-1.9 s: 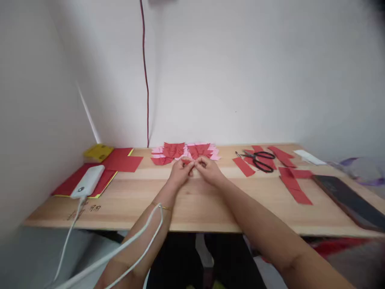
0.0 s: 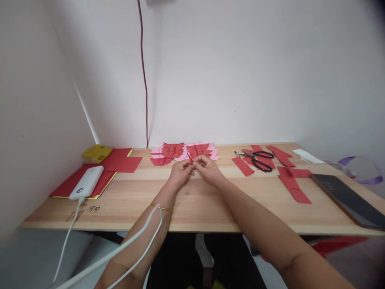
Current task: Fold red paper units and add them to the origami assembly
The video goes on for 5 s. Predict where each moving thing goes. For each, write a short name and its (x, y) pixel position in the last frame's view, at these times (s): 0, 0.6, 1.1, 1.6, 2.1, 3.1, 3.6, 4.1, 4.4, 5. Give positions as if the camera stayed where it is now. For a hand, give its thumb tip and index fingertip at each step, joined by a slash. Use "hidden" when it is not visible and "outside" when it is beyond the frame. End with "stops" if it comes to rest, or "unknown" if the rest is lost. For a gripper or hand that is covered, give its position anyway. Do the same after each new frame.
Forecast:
small folded red paper: (192, 161) (193, 163) (193, 165) (193, 165) (193, 166) (194, 167) stops

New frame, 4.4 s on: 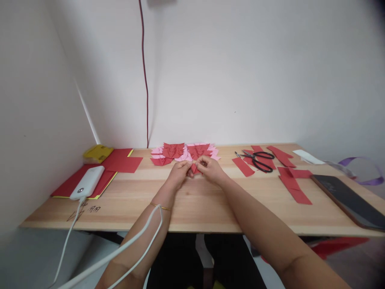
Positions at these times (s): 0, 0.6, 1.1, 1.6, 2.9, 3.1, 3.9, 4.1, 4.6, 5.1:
left hand: (194, 162)/(192, 170) (197, 167)/(193, 171) (194, 165)/(192, 168) (193, 163)/(191, 167) (199, 170)/(195, 173) (198, 168)/(192, 171) (192, 164)/(191, 166) (193, 164)/(191, 167) (193, 167)/(193, 166) (196, 167)/(194, 166)

